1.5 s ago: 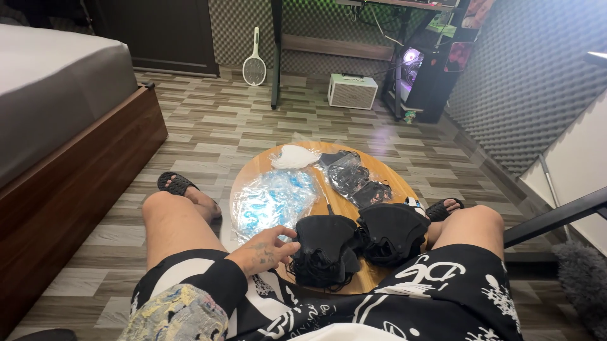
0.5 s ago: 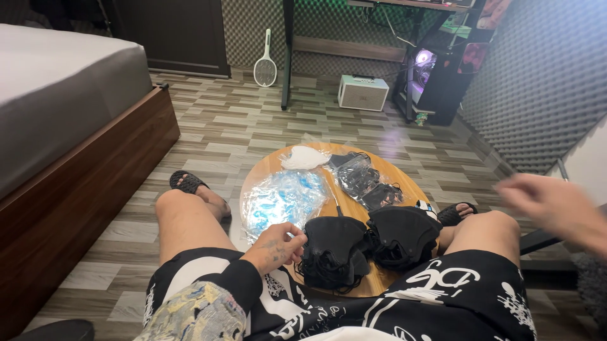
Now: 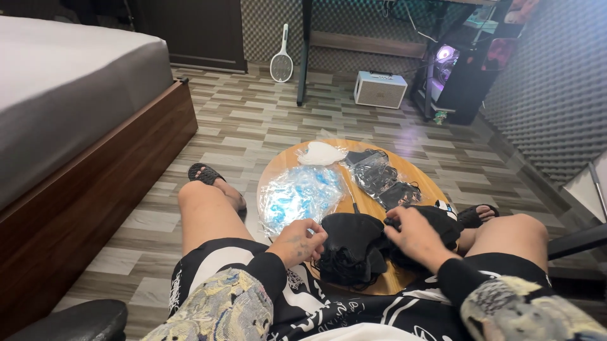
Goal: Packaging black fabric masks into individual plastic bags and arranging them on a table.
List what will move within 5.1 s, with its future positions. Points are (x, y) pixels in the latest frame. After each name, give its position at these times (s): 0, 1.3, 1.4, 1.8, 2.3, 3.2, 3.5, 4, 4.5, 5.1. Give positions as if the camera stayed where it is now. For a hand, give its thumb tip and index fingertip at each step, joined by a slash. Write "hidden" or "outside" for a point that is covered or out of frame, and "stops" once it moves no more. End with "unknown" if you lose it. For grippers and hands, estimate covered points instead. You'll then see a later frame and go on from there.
bunch of black fabric masks: (353, 239) (362, 230) (364, 229) (362, 224) (328, 226) (322, 225) (322, 227) (318, 223) (326, 223) (335, 234)
black fabric mask: hidden hidden hidden hidden hidden (359, 233) (360, 232) (369, 209) (333, 223) hidden
left hand: (324, 235)/(324, 238) (325, 235)/(326, 237) (325, 235)/(326, 237) (336, 213)/(320, 211) (326, 211)/(319, 215) (317, 215)/(312, 221) (317, 214)/(311, 220) (314, 210)/(307, 213) (323, 200)/(321, 216) (330, 196)/(328, 209)
right hand: (388, 229)/(388, 217) (390, 224)/(391, 214) (394, 223)/(393, 214) (392, 207)/(384, 202) (358, 214)/(357, 211) (368, 242)/(377, 220) (372, 229)/(377, 225) (392, 200)/(392, 195) (351, 214)/(350, 208) (352, 212)/(348, 215)

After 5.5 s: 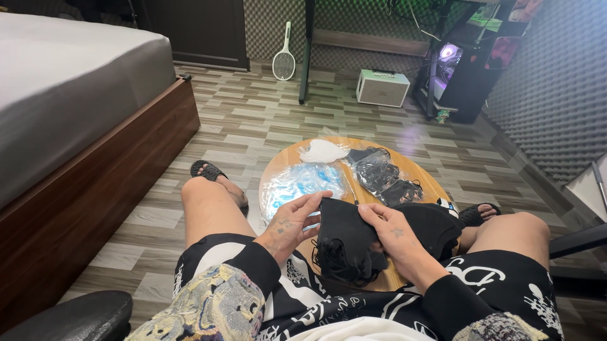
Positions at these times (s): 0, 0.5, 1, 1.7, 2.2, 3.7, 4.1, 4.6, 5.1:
bunch of black fabric masks: (343, 231) (332, 221) (330, 221) (325, 219) (320, 217) (348, 230) (345, 225) (325, 213) (324, 214)
black fabric mask: hidden hidden (363, 237) (367, 217) (372, 206) hidden hidden hidden hidden
left hand: (321, 193)/(331, 194) (317, 204)/(316, 212) (315, 205)/(309, 213) (314, 207)/(309, 214) (306, 203)/(302, 210) (323, 192)/(330, 193) (347, 208)/(350, 221) (317, 203)/(313, 210) (312, 205)/(314, 211)
right hand: (359, 208)/(350, 214) (366, 206)/(365, 208) (366, 240)/(376, 220) (384, 219)/(387, 217) (402, 203)/(397, 198) (364, 209)/(356, 211) (359, 200)/(353, 202) (367, 229)/(369, 221) (367, 242)/(375, 223)

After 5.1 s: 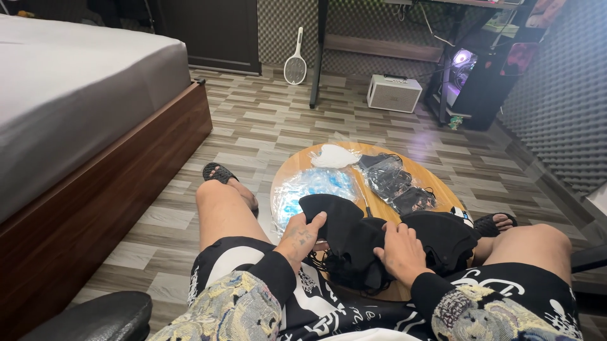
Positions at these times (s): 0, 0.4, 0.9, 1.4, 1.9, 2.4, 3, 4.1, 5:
bunch of black fabric masks: (335, 221) (333, 220) (325, 216) (337, 223) (350, 232) (356, 232) (354, 236) (340, 226) (335, 223)
black fabric mask: (367, 243) (375, 238) (386, 213) (345, 221) hidden hidden hidden hidden hidden
left hand: (323, 212)/(324, 218) (327, 210)/(321, 216) (315, 207)/(308, 214) (334, 221)/(336, 226) (343, 203)/(344, 224) (330, 194)/(339, 195) (357, 223)/(356, 232) (329, 210)/(320, 216) (323, 211)/(324, 216)
right hand: (376, 250)/(385, 231) (389, 234)/(394, 229) (406, 206)/(407, 200) (367, 216)/(367, 214) (370, 216)/(373, 211) (370, 211)/(363, 214) (363, 206)/(355, 212) (380, 240)/(387, 235) (376, 251)/(388, 235)

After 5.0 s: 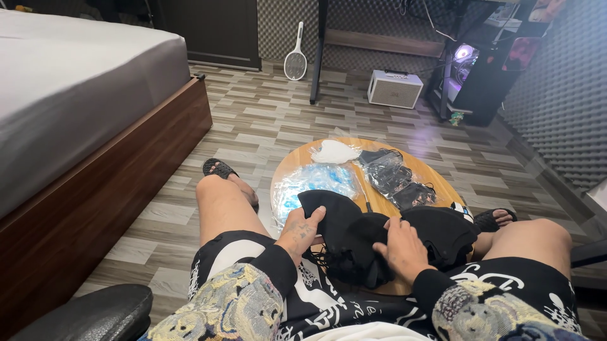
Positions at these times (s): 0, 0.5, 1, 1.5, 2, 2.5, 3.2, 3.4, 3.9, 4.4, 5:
bunch of black fabric masks: (334, 218) (335, 219) (343, 221) (352, 224) (350, 225) (355, 227) (340, 220) (343, 222) (341, 222) (336, 220) (337, 225)
black fabric mask: (368, 238) (385, 227) (351, 218) (355, 224) hidden hidden hidden hidden hidden hidden hidden
black fabric mask: hidden hidden hidden hidden hidden hidden hidden hidden (375, 238) (381, 222) (357, 217)
left hand: (322, 206)/(324, 211) (326, 203)/(318, 210) (338, 206)/(333, 211) (337, 176)/(363, 210) (346, 199)/(349, 207) (332, 188)/(339, 188) (323, 207)/(317, 216) (324, 208)/(317, 216) (324, 211)/(316, 218) (319, 209)/(312, 216) (341, 209)/(334, 220)
right hand: (376, 246)/(388, 230) (409, 220)/(408, 210) (372, 204)/(367, 202) (373, 211)/(375, 202) (364, 203)/(364, 205) (368, 202)/(355, 208) (370, 217)/(374, 219) (371, 236)/(382, 223) (382, 237)/(393, 224) (400, 208)/(396, 203) (374, 202)/(370, 201)

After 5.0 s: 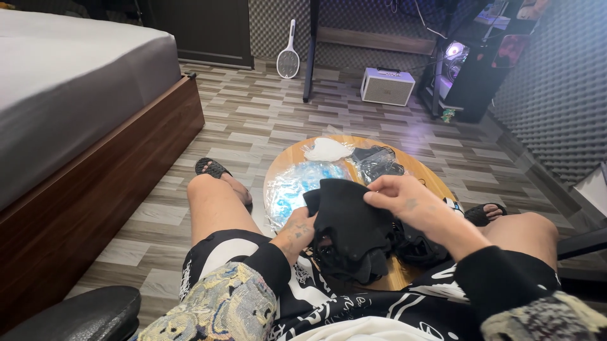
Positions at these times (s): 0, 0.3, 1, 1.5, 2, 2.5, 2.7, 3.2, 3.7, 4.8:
bunch of black fabric masks: (330, 221) (347, 221) (347, 221) (352, 223) (348, 226) (334, 216) (333, 215) (335, 217) (332, 214) (343, 217)
black fabric mask: hidden hidden hidden hidden hidden hidden hidden (367, 237) (372, 221) (346, 216)
left hand: (334, 204)/(327, 216) (347, 200)/(345, 216) (340, 197)/(342, 215) (322, 186)/(333, 186) (317, 180)/(335, 182) (321, 203)/(315, 213) (317, 205)/(311, 214) (325, 205)/(317, 214) (325, 205)/(315, 214) (348, 207)/(345, 217)
right hand: (366, 197)/(362, 196) (363, 206)/(366, 192) (358, 198)/(360, 194) (364, 197)/(355, 193) (354, 200)/(346, 197) (366, 210)/(363, 209) (363, 234)/(370, 219) (372, 240)/(380, 228) (388, 220)/(392, 215) (364, 203)/(370, 203)

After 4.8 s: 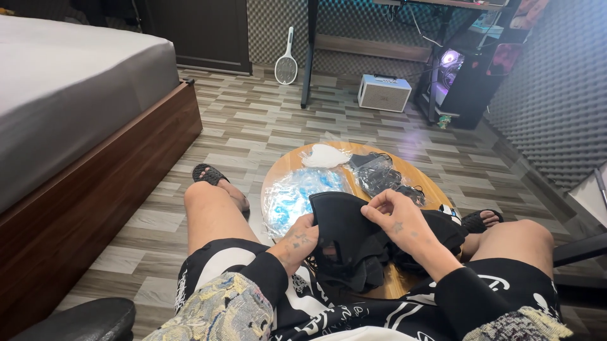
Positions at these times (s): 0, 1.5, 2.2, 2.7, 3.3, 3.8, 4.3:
bunch of black fabric masks: (342, 225) (348, 230) (335, 225) (333, 226) (333, 224) (326, 219) (344, 229)
black fabric mask: hidden hidden hidden (365, 245) (380, 214) (358, 230) (347, 228)
left hand: (347, 215)/(344, 225) (342, 196)/(347, 206) (328, 210)/(321, 216) (328, 211)/(321, 217) (323, 209)/(316, 214) (322, 206)/(316, 213) (339, 188)/(348, 213)
right hand: (363, 211)/(369, 210) (369, 203)/(359, 200) (362, 248)/(373, 230) (369, 241)/(378, 230) (396, 215)/(399, 206) (383, 213)/(376, 217) (366, 216)/(370, 207)

